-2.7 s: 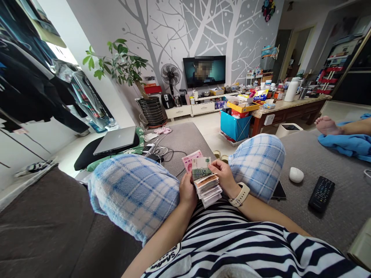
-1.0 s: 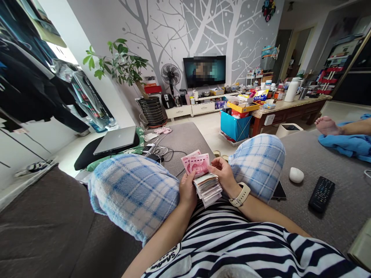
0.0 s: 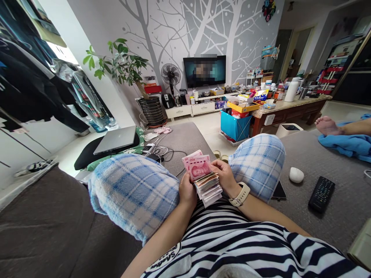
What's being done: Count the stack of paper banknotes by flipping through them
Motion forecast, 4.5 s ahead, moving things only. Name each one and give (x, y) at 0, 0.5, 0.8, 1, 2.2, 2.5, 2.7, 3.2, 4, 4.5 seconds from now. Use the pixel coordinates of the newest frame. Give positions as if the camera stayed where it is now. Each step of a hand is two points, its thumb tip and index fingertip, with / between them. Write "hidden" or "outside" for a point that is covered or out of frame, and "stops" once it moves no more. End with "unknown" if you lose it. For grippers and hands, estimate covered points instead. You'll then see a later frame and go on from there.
left hand: (192, 173)/(195, 176) (193, 170)/(196, 171) (194, 170)/(197, 170) (195, 170)/(197, 170) (197, 170)/(197, 167) (193, 170)/(196, 169) stops

